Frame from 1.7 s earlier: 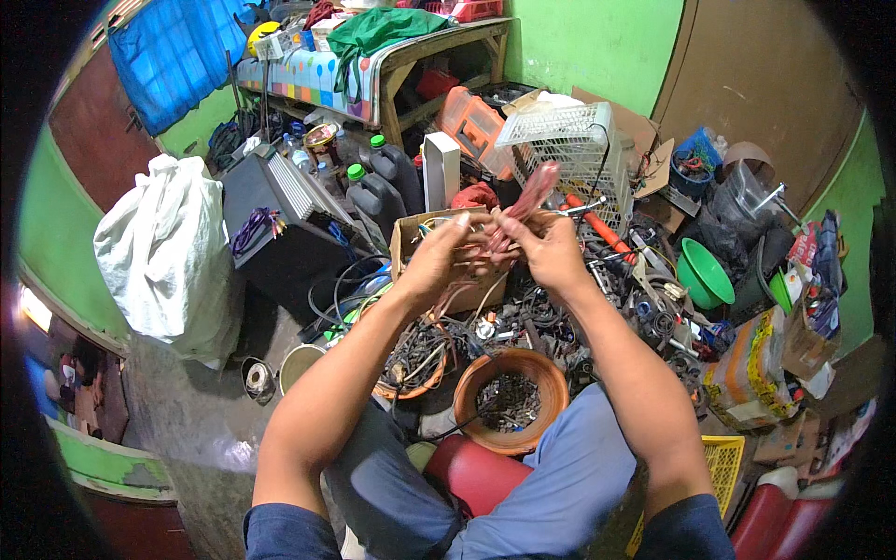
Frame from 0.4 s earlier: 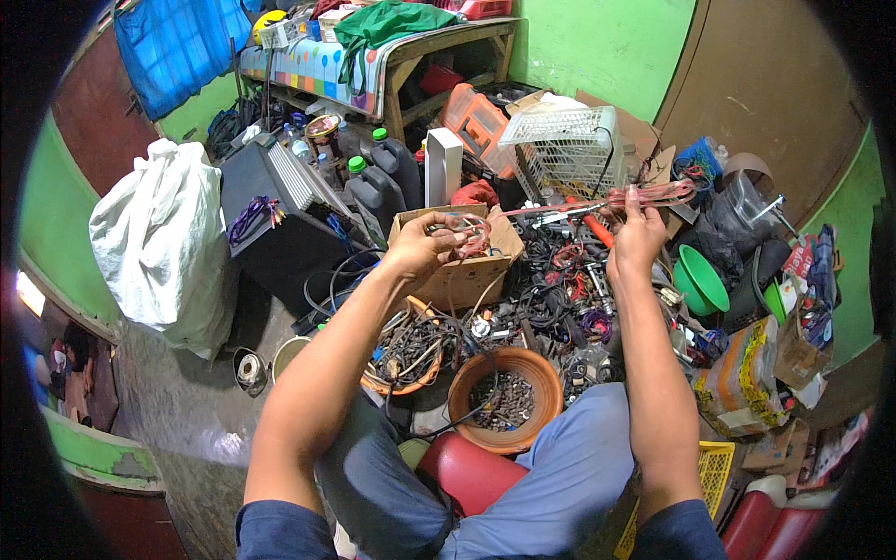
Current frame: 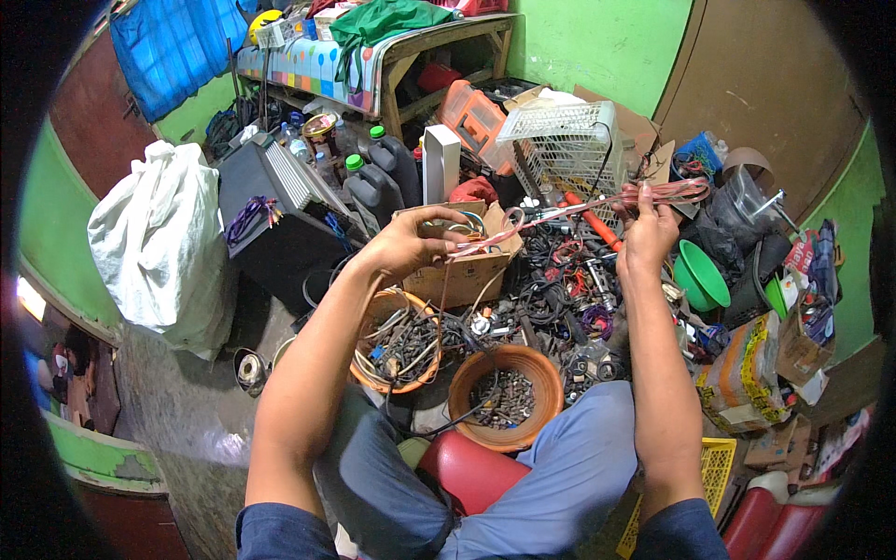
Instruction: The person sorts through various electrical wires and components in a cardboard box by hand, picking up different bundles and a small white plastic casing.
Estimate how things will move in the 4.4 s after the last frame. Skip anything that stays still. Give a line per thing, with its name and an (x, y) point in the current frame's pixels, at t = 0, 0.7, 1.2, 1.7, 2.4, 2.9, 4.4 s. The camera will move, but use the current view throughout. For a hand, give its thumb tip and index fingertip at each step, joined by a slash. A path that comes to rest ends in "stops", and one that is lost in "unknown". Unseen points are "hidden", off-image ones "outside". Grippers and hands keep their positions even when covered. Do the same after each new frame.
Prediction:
pinkish-red speaker wire bundle: (658, 195) (656, 195) (658, 197) (662, 195) (666, 198) (655, 196) (607, 204)
left hand: (452, 249)/(463, 224) (428, 227)/(437, 216) (462, 241)/(462, 249) (413, 235)/(413, 244) (440, 234)/(432, 247) (432, 244)/(445, 242) (436, 210)/(430, 203)
right hand: (645, 185)/(636, 187) (647, 185)/(638, 185) (645, 188)/(637, 190) (650, 185)/(640, 190) (655, 189)/(645, 193) (640, 190)/(629, 192) (592, 203)/(586, 203)

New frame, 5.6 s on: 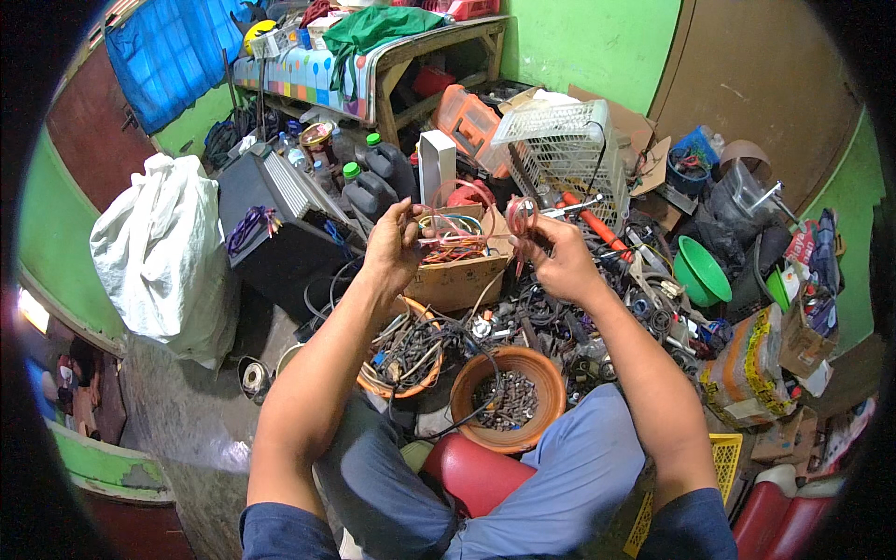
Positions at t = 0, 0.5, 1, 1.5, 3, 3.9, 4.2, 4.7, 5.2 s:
pinkish-red speaker wire bundle: (522, 227) (537, 216) (532, 219) (553, 214) (618, 188) (636, 188) (623, 183) (661, 202) (628, 199)
left hand: (409, 199)/(423, 207) (387, 193)/(406, 194) (406, 190)/(424, 203) (439, 216)/(441, 237) (414, 214)/(417, 220) (379, 205)/(371, 190) (368, 232)/(370, 224) (384, 226)/(385, 228) (408, 226)/(406, 236)
right hand: (520, 244)/(515, 230) (531, 233)/(526, 223) (527, 233)/(528, 222) (548, 230)/(543, 215) (604, 197)/(608, 194) (622, 198)/(618, 206) (610, 192)/(608, 196) (652, 198)/(650, 204) (615, 206)/(615, 206)

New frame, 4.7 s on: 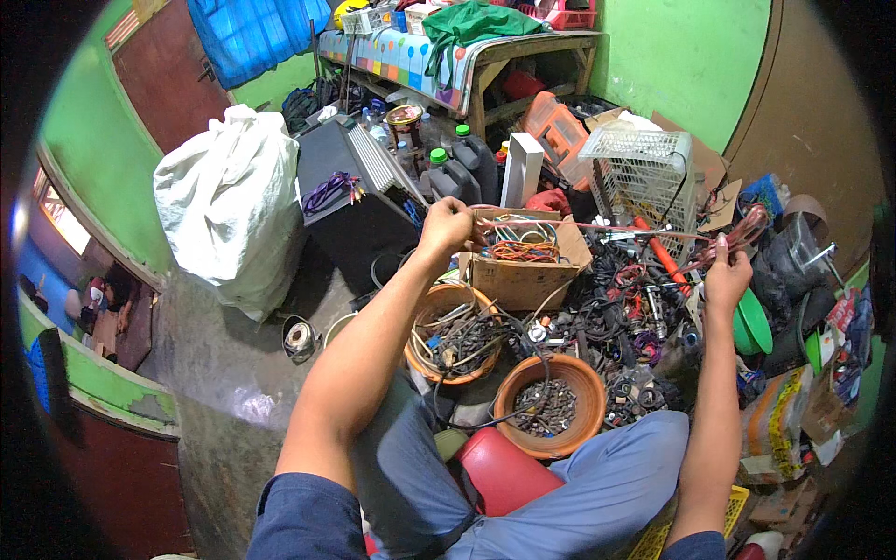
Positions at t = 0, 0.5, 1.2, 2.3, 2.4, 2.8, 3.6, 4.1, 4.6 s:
pinkish-red speaker wire bundle: (731, 239) (703, 232) (559, 283) (624, 254) (626, 255) (605, 258) (631, 228) (656, 232) (628, 235)
left hand: (473, 213)/(473, 216) (498, 218)/(494, 227) (534, 234)/(526, 250) (446, 203)/(448, 203) (446, 204)/(445, 202) (553, 251)/(549, 213) (598, 254)/(600, 234) (569, 292)/(567, 281) (591, 270)/(588, 254)
right hand: (722, 235)/(719, 240) (689, 236)/(688, 236) (557, 297)/(550, 296) (618, 257)/(610, 255) (621, 257)/(613, 256) (599, 261)/(592, 256) (622, 233)/(610, 226) (650, 225)/(644, 218) (619, 230)/(612, 224)

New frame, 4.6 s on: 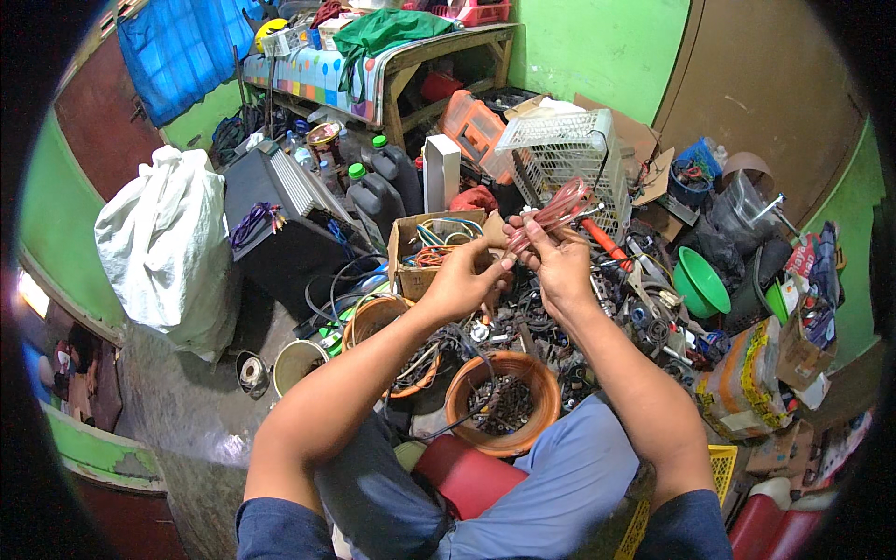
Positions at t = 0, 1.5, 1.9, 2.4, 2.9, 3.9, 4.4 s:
pinkish-red speaker wire bundle: (543, 224) (485, 266) (486, 267) (492, 271) (483, 266) (530, 232) (495, 258)
left hand: (509, 266)/(507, 249) (465, 248)/(468, 244) (471, 248)/(473, 251) (490, 253)/(477, 260) (479, 238)/(471, 246) (478, 239)/(473, 249) (464, 238)/(465, 236)
right hand: (531, 221)/(524, 216) (512, 282)/(505, 246) (520, 279)/(519, 265) (511, 289)/(516, 271) (498, 280)/(496, 264) (538, 255)/(534, 251) (511, 277)/(495, 260)

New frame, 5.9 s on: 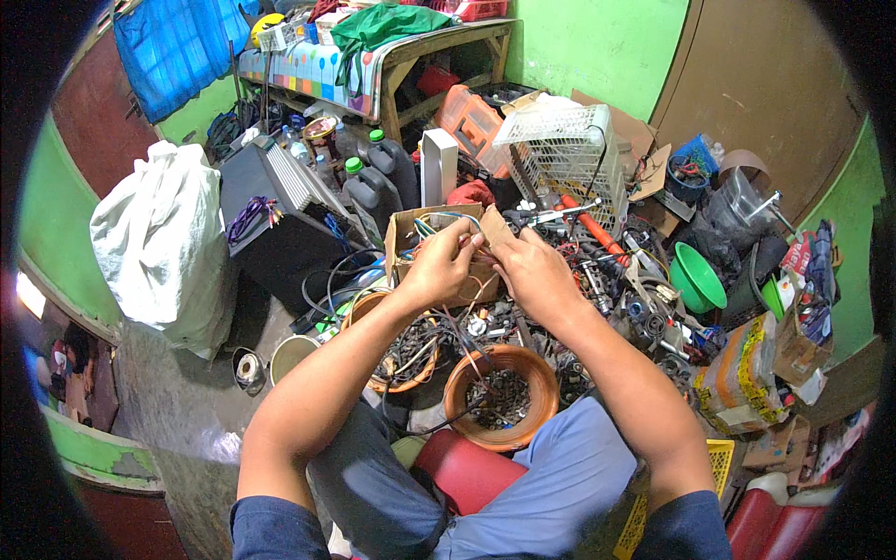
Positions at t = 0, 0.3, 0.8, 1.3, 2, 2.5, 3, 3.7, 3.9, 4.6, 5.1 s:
pinkish-red speaker wire bundle: (487, 256) (518, 226) (504, 240) (497, 235) (479, 242) (476, 239) (464, 226) (363, 210) (375, 211) (468, 272) (476, 273)
left hand: (479, 240)/(473, 242) (484, 233)/(479, 229) (476, 228)/(480, 223) (479, 238)/(481, 237) (490, 240)/(488, 247) (485, 240)/(486, 242) (475, 215)/(482, 213) (357, 187)/(364, 186) (376, 185)/(381, 187) (493, 249)/(498, 259) (497, 243)/(504, 271)
right hand: (497, 267)/(498, 255) (523, 239)/(526, 234) (504, 248)/(508, 245) (503, 253)/(507, 246) (499, 265)/(500, 247) (494, 267)/(492, 258) (480, 253)/(473, 257) (495, 301)/(481, 292) (491, 334)/(481, 329) (502, 266)/(503, 257) (513, 259)/(523, 244)

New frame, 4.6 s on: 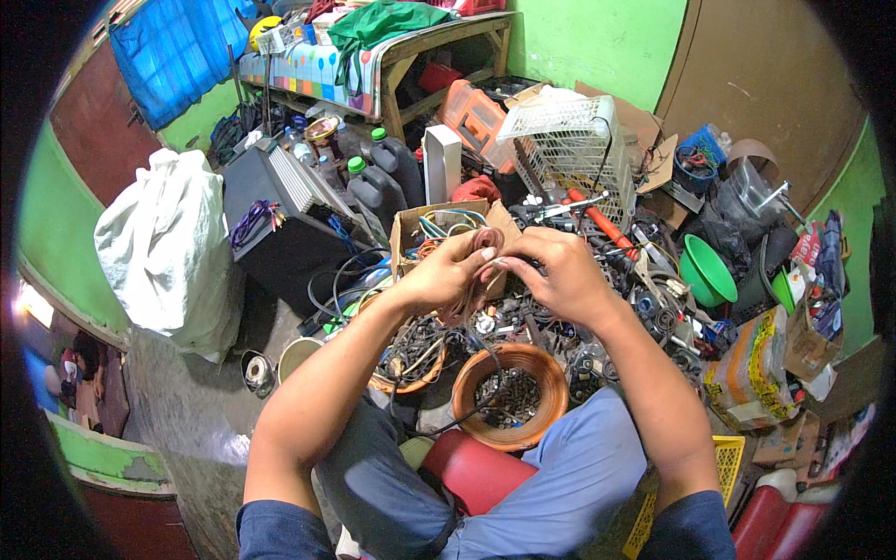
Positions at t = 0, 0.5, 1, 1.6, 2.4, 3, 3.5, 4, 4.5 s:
pinkish-red speaker wire bundle: (473, 272) (481, 273) (487, 279) (472, 264) (469, 248) (440, 241) (429, 242) (436, 233) (416, 249)
left hand: (498, 247)/(504, 258) (502, 241)/(510, 270) (508, 265)/(519, 261) (479, 219)/(503, 247) (489, 212)/(499, 211) (410, 185)/(433, 198) (400, 197)/(420, 194) (411, 197)/(428, 197) (399, 216)/(396, 217)
right hand: (508, 266)/(509, 256) (519, 258)/(528, 243) (540, 241)/(551, 229) (532, 234)/(542, 228) (518, 242)/(514, 224) (474, 285)/(458, 254) (457, 289)/(459, 253) (473, 266)/(470, 249) (473, 286)/(452, 266)

